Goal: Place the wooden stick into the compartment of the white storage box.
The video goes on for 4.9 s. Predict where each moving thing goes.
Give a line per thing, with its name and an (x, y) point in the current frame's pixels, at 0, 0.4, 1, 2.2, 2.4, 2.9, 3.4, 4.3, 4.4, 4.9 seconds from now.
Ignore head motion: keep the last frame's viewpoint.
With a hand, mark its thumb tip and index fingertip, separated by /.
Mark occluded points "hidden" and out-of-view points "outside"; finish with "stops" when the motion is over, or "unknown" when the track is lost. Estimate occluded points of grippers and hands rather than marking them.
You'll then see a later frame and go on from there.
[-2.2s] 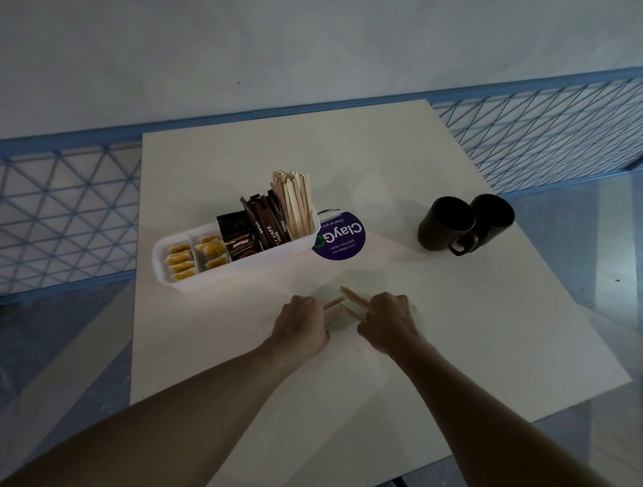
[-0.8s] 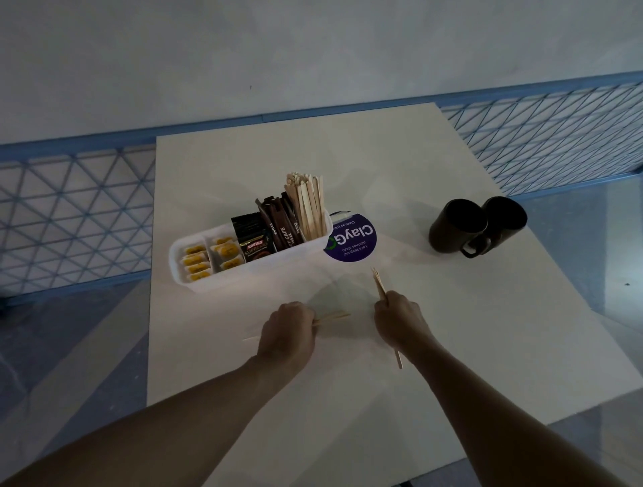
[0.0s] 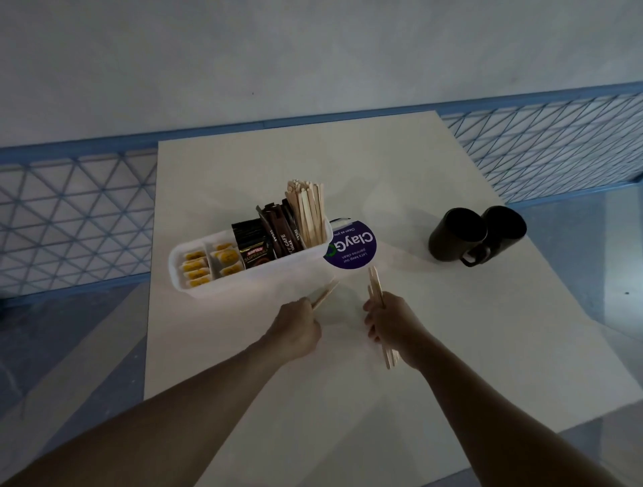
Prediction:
small bunch of wooden stir sticks: (307, 312) (318, 282) (295, 191) hidden hidden hidden hidden hidden hidden hidden
small bunch of wooden stir sticks: (382, 316) (370, 280) (338, 183) hidden hidden hidden hidden hidden hidden hidden
left hand: (315, 316)/(312, 312) (322, 283)/(334, 283) (302, 196)/(311, 195) (302, 199)/(303, 207) (299, 202)/(302, 210) (297, 197)/(299, 192) (305, 203)/(291, 176) (295, 204)/(292, 194) (293, 203)/(293, 194) (298, 201)/(297, 192)
right hand: (378, 316)/(365, 313) (366, 284)/(351, 282) (335, 192)/(322, 189) (323, 208)/(317, 203) (318, 206)/(319, 198) (325, 208)/(325, 196) (340, 207)/(336, 199) (327, 202)/(331, 186) (326, 206)/(321, 189) (317, 219)/(311, 181)

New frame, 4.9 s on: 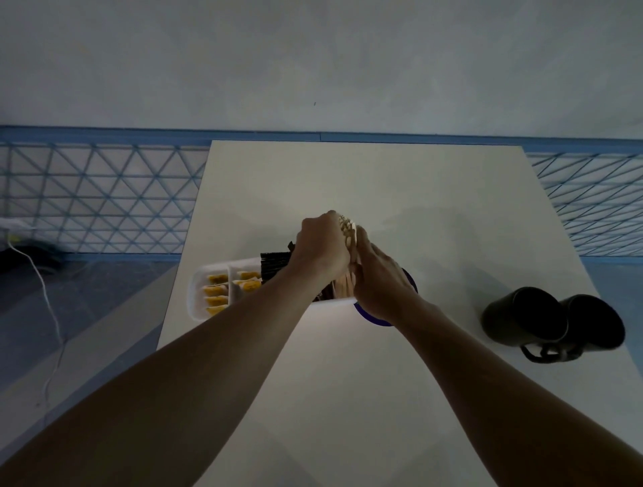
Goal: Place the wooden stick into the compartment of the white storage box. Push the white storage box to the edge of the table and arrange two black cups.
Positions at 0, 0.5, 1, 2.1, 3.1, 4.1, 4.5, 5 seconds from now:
white compartment storage box: (275, 284) (275, 284) (275, 284) (284, 268) (293, 168) stops
left hand: (337, 245)/(338, 234) (333, 242)/(324, 207) (268, 246)/(245, 226) (246, 300)/(221, 274) (263, 184)/(246, 170) (261, 166)/(218, 147) (289, 170)/(262, 149) (426, 270)/(413, 251)
right hand: (355, 267)/(357, 223) (370, 275)/(371, 249) (342, 304)/(371, 252) (320, 293)/(349, 252) (322, 186)/(348, 157) (333, 174)/(372, 141) (357, 183)/(384, 155) (475, 243)/(482, 236)

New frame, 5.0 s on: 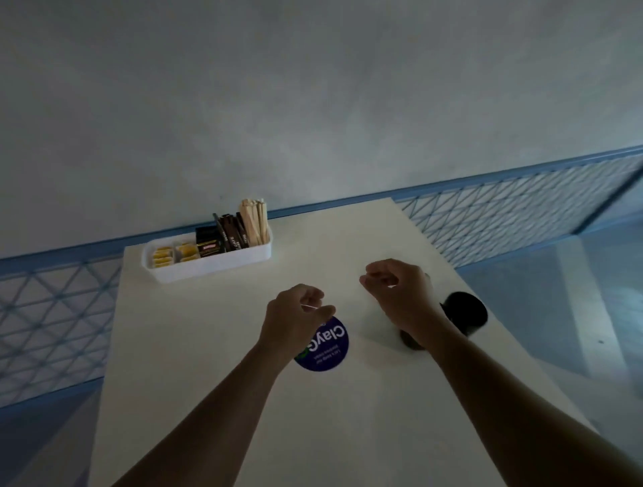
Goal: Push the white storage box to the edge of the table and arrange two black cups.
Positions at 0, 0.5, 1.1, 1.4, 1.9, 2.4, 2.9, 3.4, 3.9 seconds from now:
black mug: (418, 331) (418, 331) (418, 331) (423, 314) (369, 284) (303, 254) (288, 231) stops
black mug: (463, 314) (463, 314) (463, 314) (461, 317) (428, 300) (359, 256) (331, 230) (324, 227) (324, 225)
left hand: (335, 307)/(323, 295) (422, 364)/(413, 355) (466, 343)/(456, 341) (451, 328)/(448, 339) (380, 298)/(387, 310) (313, 262)/(322, 272) (296, 235)/(304, 241) (297, 231)/(303, 238) (296, 231)/(295, 238)
right hand: (362, 277)/(366, 270) (469, 336)/(466, 337) (463, 335)/(455, 335) (465, 331)/(453, 340) (437, 313)/(426, 327) (366, 263)/(359, 277) (339, 234)/(332, 246) (332, 229)/(327, 241) (332, 228)/(333, 234)

